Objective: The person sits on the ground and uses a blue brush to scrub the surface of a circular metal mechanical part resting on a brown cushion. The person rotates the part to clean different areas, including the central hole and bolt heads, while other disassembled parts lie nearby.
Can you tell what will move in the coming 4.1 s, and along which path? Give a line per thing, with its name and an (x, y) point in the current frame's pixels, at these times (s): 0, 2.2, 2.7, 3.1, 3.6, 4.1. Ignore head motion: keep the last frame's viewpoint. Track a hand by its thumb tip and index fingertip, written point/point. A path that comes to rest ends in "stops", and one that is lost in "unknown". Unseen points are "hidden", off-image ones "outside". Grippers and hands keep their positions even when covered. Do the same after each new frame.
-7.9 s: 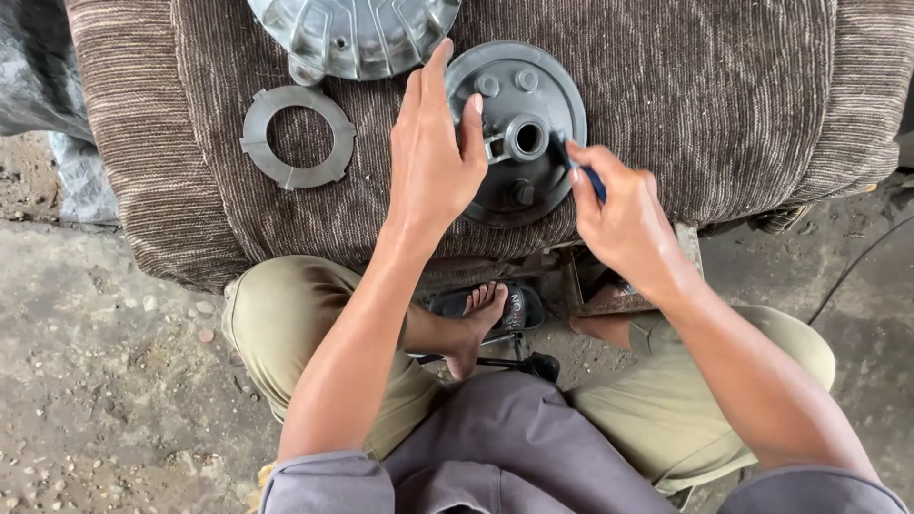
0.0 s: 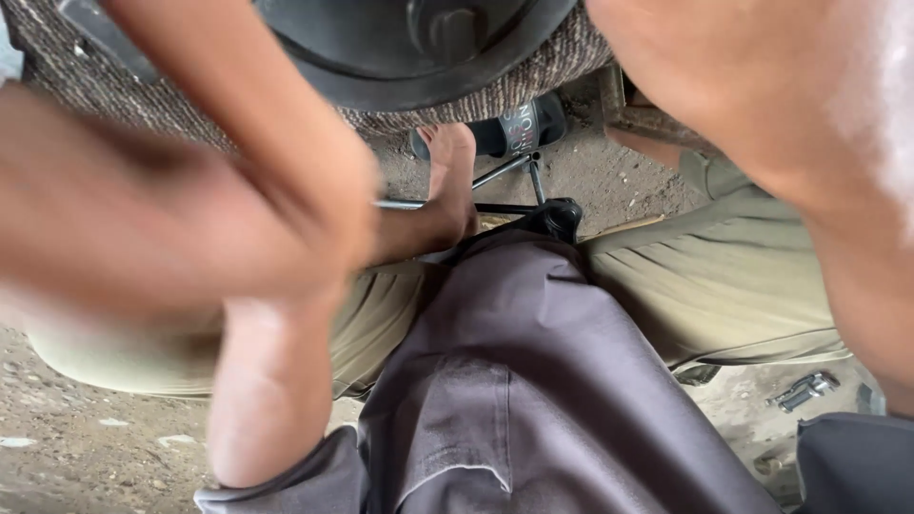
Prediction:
round grey metal brake plate: (421, 36) (421, 36) (421, 36) outside outside outside

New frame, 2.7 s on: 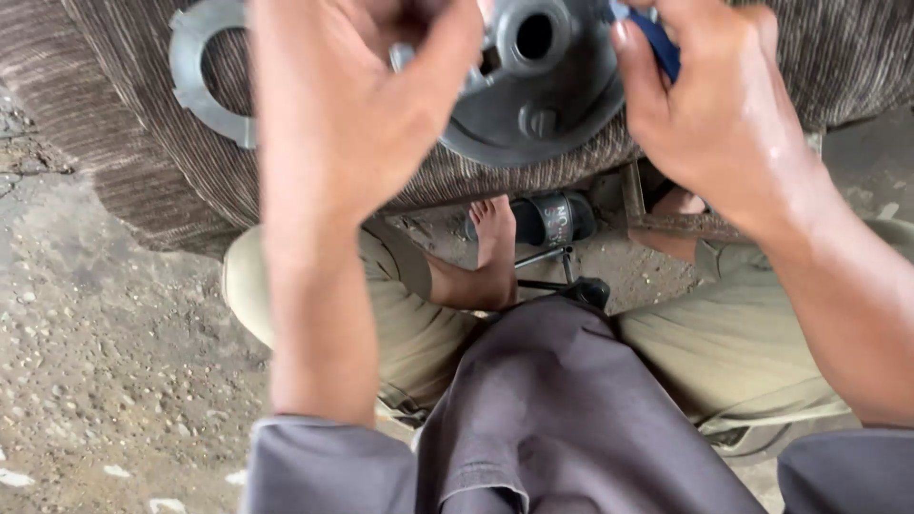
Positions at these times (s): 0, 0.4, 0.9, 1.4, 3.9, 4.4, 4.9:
blue brush: (657, 43) (661, 29) (667, 27) (666, 20) hidden hidden outside
round grey metal brake plate: (526, 60) (526, 38) (523, 36) (532, 41) (549, 24) (550, 19) (557, 26)
right hand: (627, 36)/(625, 0) (631, 14)/outside stops

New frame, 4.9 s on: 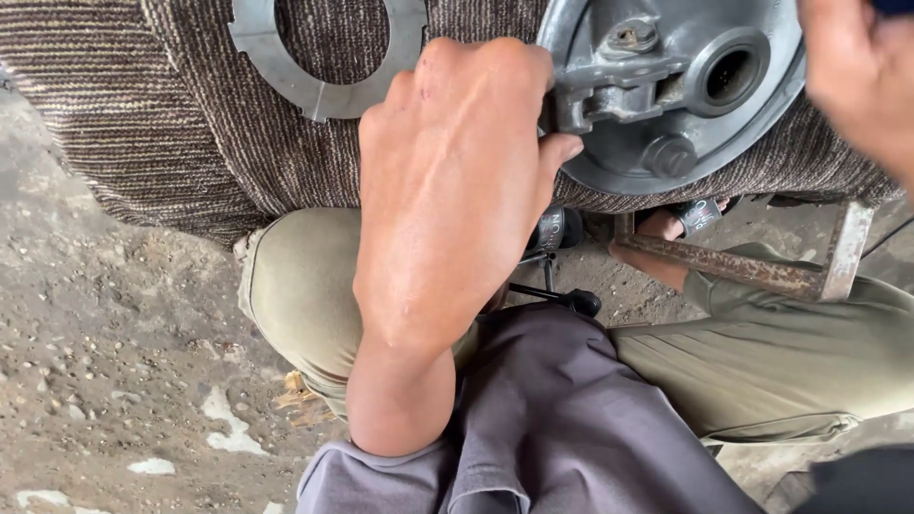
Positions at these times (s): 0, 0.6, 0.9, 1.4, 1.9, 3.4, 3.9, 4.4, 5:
blue brush: (888, 7) (799, 144) (799, 137) (783, 145) (751, 198) (779, 130) (854, 3) outside (892, 36)
round grey metal brake plate: (678, 83) (672, 92) (683, 80) (657, 40) (642, 48) (652, 58) (656, 51) (665, 37) (648, 56)
left hand: (552, 154)/(523, 112) (573, 128)/(597, 21) (563, 116)/(592, 27) (578, 118)/(581, 6) (575, 119)/(588, 32) (544, 147)/(535, 50) (531, 134)/(526, 54) (539, 123)/(532, 42) (529, 136)/(526, 62)
right hand: outside/(818, 68) (754, 103)/(755, 117) (761, 93)/(765, 129) (749, 122)/(738, 122) (684, 199)/(666, 198) (749, 120)/(738, 113) outside outside (845, 21)/outside

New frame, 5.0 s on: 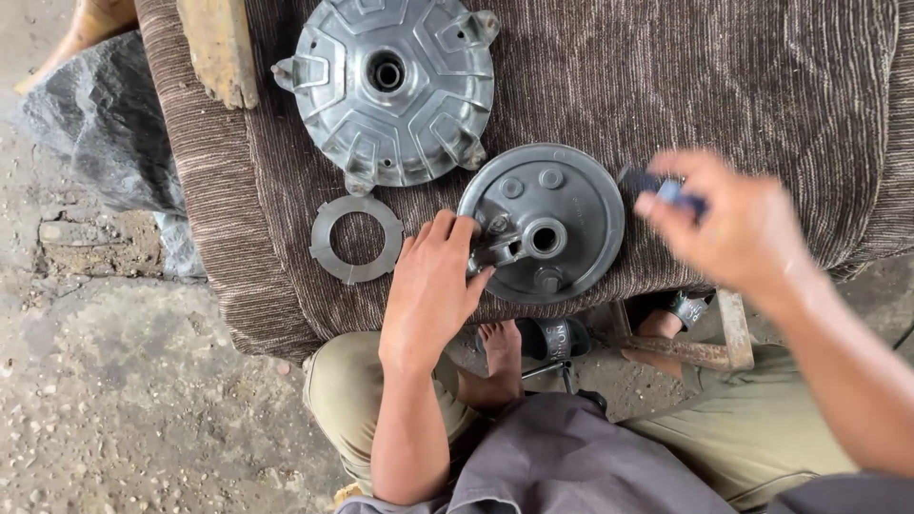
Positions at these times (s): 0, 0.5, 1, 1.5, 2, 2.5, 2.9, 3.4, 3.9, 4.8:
blue brush: (683, 200) (707, 83) outside (661, 255) (620, 262) (613, 289) (609, 257) (608, 236) (609, 219) (589, 315)
left hand: (482, 272)/(472, 234) (484, 280)/(473, 242) (482, 278)/(472, 241) (478, 288)/(461, 242) (492, 269)/(480, 217) (487, 269)/(481, 234) (493, 269)/(488, 237) stops

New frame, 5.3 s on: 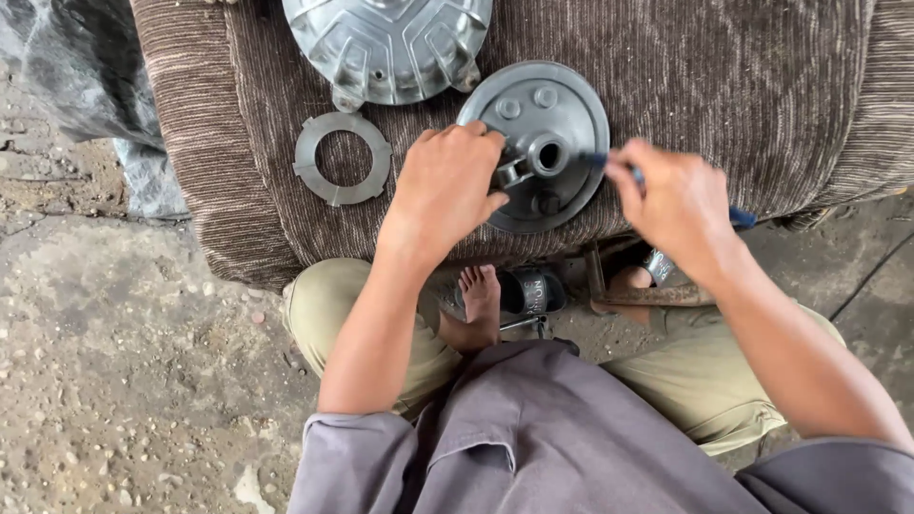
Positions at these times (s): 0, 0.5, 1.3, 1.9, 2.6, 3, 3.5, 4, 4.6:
blue brush: (650, 180) (635, 181) (639, 151) (635, 172) (642, 183) (642, 175) (643, 158) (623, 183) (628, 173)
round grey metal brake plate: (534, 146) (540, 138) (535, 132) (537, 136) (534, 147) (533, 145) (534, 132) (538, 134) (538, 124)
left hand: (490, 203)/(485, 157) (484, 185)/(484, 145) (474, 185)/(484, 128) (476, 176)/(479, 136) (472, 183)/(482, 134) (473, 178)/(480, 136) (466, 167)/(479, 133) (468, 151)/(480, 124) (470, 152)/(483, 122)
right hand: (612, 165)/(624, 165) (592, 185)/(588, 189) (603, 144)/(606, 145) (596, 164)/(601, 163) (605, 179)/(602, 183) (609, 169)/(612, 165) (608, 154)/(605, 140) (594, 186)/(587, 170) (596, 178)/(590, 164)

